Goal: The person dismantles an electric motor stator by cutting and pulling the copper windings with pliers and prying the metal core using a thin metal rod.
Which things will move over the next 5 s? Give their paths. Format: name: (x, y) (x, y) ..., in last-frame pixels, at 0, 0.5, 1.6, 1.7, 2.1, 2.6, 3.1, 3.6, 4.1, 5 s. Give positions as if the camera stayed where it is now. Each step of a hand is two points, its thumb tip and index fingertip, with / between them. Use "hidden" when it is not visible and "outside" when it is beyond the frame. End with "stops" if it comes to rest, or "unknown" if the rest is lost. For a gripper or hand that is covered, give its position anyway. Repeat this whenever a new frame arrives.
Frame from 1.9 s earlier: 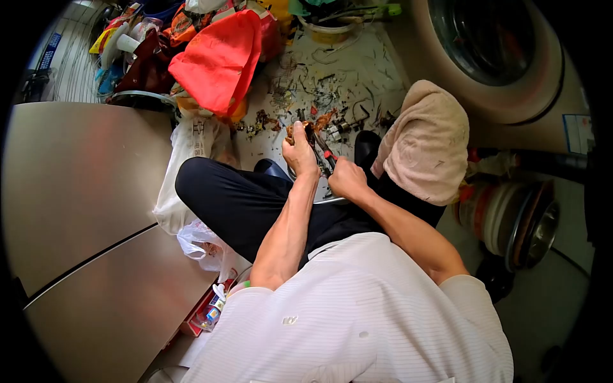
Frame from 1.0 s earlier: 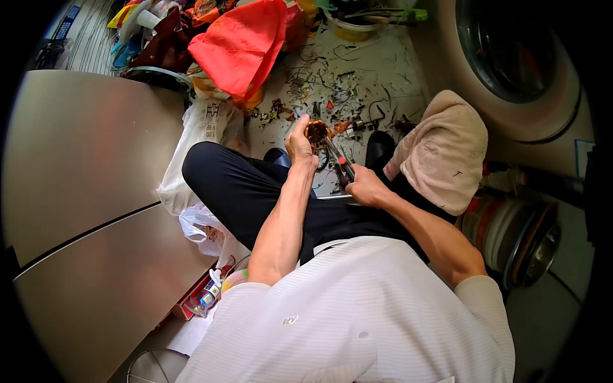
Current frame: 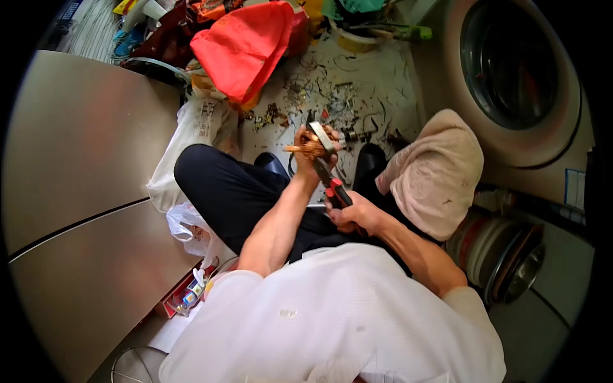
motor stator with copper windings: (317, 141) (312, 126) (315, 118) (301, 111) (289, 109) (301, 112) (305, 117) (311, 120) (313, 122) (325, 128)
red and black pliers: (332, 187) (337, 166) (352, 163) (354, 168) (350, 151) (345, 141) (342, 150) (343, 148) (336, 175) (318, 166)
left hand: (299, 123)/(327, 126) (292, 107)/(315, 109) (307, 116)/(315, 107) (293, 110)/(301, 101) (291, 103)/(282, 98) (305, 107)/(296, 98) (303, 114)/(297, 99) (305, 121)/(302, 107) (305, 122)/(305, 109) (319, 126)/(327, 125)
right hand: (336, 222)/(332, 208) (343, 192)/(331, 187) (362, 179)/(342, 193) (366, 188)/(345, 196) (351, 168)/(351, 158) (350, 155)/(352, 142) (341, 172)/(334, 173) (346, 167)/(335, 168) (337, 199)/(338, 197) (322, 195)/(325, 194)

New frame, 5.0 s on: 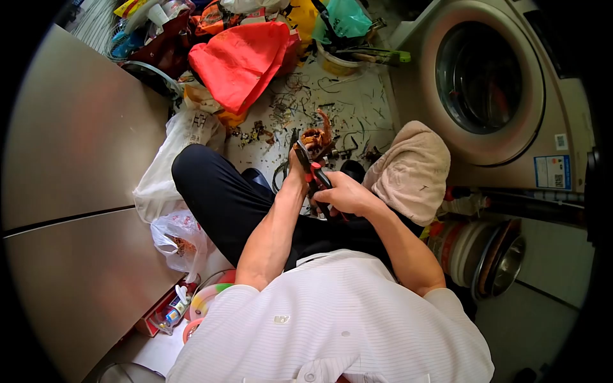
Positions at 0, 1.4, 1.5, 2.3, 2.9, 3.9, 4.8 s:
motor stator with copper windings: (314, 142) (317, 149) (319, 149) (317, 139) (317, 137) (301, 125) (292, 134)
red and black pliers: (313, 171) (343, 127) (346, 127) (335, 172) (384, 167) (336, 178) (333, 164)
left hand: (309, 140)/(316, 139) (320, 136)/(322, 135) (322, 136)/(325, 136) (306, 122)/(321, 126) (301, 122)/(318, 123) (290, 119)/(307, 115) (287, 125)/(304, 118)
right hand: (317, 198)/(320, 197) (339, 152)/(339, 137) (340, 152)/(340, 137) (329, 186)/(329, 172) (367, 186)/(356, 183) (339, 206)/(326, 199) (344, 187)/(333, 177)

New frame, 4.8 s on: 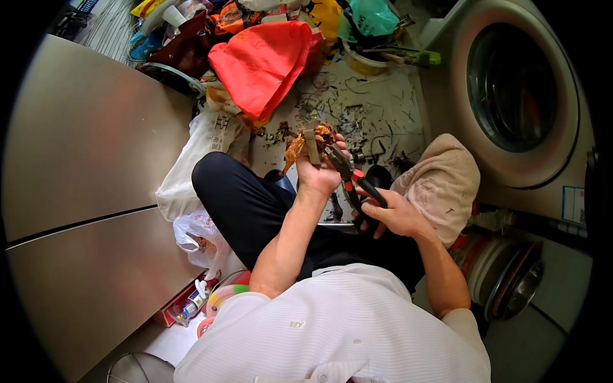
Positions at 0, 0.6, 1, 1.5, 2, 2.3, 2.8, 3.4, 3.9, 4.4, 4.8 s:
motor stator with copper windings: (312, 145) (314, 144) (321, 144) (329, 154) (327, 156) (322, 156) (321, 155) (325, 153) (336, 154) (323, 151) (322, 153)
red and black pliers: (353, 179) (354, 165) (361, 169) (379, 160) (378, 167) (369, 167) (362, 166) (362, 170) (383, 161) (378, 166) (367, 176)
left hand: (308, 135)/(325, 128) (307, 133)/(330, 128) (316, 138)/(333, 134) (318, 144)/(330, 149) (326, 151)/(343, 149) (321, 150)/(338, 144) (323, 151)/(331, 150) (327, 154)/(337, 153) (331, 153)/(339, 160) (323, 150)/(335, 155) (326, 149)/(333, 154)
right hand: (364, 205)/(353, 192) (382, 189)/(378, 161) (384, 193)/(383, 169) (407, 160)/(407, 155) (400, 191)/(405, 193) (391, 190)/(394, 185) (394, 187)/(386, 165) (390, 195)/(383, 169) (414, 163)/(415, 160) (394, 188)/(400, 194) (383, 203)/(377, 197)

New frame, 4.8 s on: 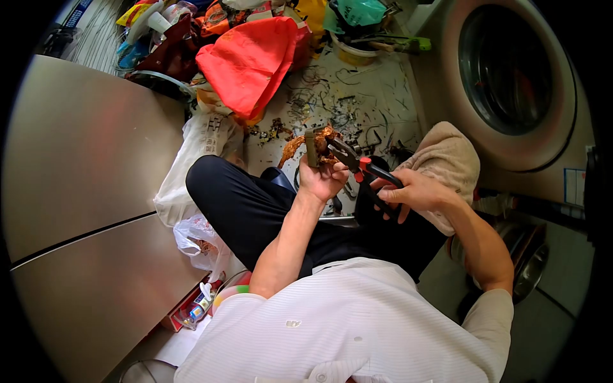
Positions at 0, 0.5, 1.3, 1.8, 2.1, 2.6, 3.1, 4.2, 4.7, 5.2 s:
motor stator with copper windings: (314, 147) (322, 150) (329, 156) (332, 142) (327, 141) (324, 140) (328, 147) (320, 139) stops
red and black pliers: (362, 169) (363, 168) (373, 173) (357, 176) (342, 180) (341, 177) (352, 177) (350, 170) (348, 173) (347, 175)
left hand: (318, 143)/(326, 148) (321, 147)/(335, 149) (321, 147)/(338, 157) (317, 144)/(331, 137) (304, 126)/(324, 131) (295, 125)/(320, 128) (309, 127)/(326, 134) (315, 132)/(323, 134) (320, 133)/(323, 146) (318, 132)/(322, 145)
right hand: (380, 194)/(374, 189) (384, 191)/(373, 180) (395, 201)/(390, 201) (360, 207)/(373, 208) (342, 212)/(355, 213) (345, 212)/(349, 216) (364, 204)/(359, 203) (361, 196)/(359, 188) (358, 195)/(353, 195) (356, 197)/(358, 204)

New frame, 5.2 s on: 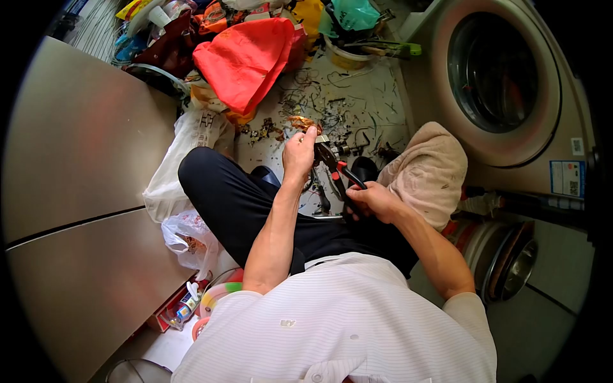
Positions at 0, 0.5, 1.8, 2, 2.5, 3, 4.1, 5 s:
motor stator with copper windings: (314, 136) (314, 134) (314, 137) (316, 136) (310, 136) (301, 128) (305, 122) (303, 130)
red and black pliers: (338, 169) (340, 166) (339, 172) (340, 172) (337, 171) (343, 192) (356, 133) (345, 151)
left hand: (311, 128)/(314, 142) (312, 126)/(316, 140) (308, 126)/(312, 143) (309, 126)/(317, 127) (297, 130)/(313, 125) (288, 127)/(302, 113) (298, 129)/(296, 110) (300, 121)/(290, 118)
right hand: (347, 191)/(349, 199) (349, 193)/(346, 200) (342, 200)/(353, 205) (343, 201)/(352, 206) (344, 197)/(348, 195) (355, 222)/(341, 203) (386, 153)/(378, 122) (362, 172)/(364, 161)

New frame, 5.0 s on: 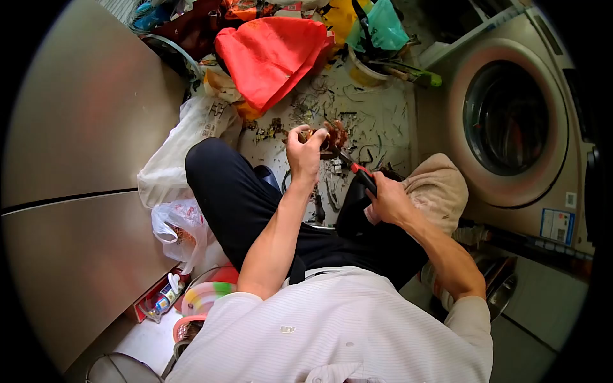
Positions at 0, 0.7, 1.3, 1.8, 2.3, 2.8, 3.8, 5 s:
motor stator with copper windings: (322, 141) (333, 152) (317, 155) (318, 155) (335, 157) (317, 158) (279, 140) (329, 134)
red and black pliers: (357, 169) (362, 180) (345, 183) (342, 187) (345, 164) (368, 167) (369, 160) (369, 178)
small bundle of copper wire: hidden hidden hidden hidden (332, 127) (367, 142) hidden hidden
left hand: (321, 131)/(310, 126) (328, 147)/(325, 138) (309, 138)/(301, 143) (315, 150)/(317, 141) (333, 148)/(337, 145) (309, 149)/(314, 144) (266, 133)/(269, 126) (316, 129)/(328, 121)
right hand: (371, 192)/(374, 181) (368, 199)/(375, 199) (360, 203)/(365, 198) (356, 211)/(358, 209) (346, 193)/(351, 194) (366, 184)/(364, 196) (368, 179)/(366, 185) (372, 200)/(362, 194)

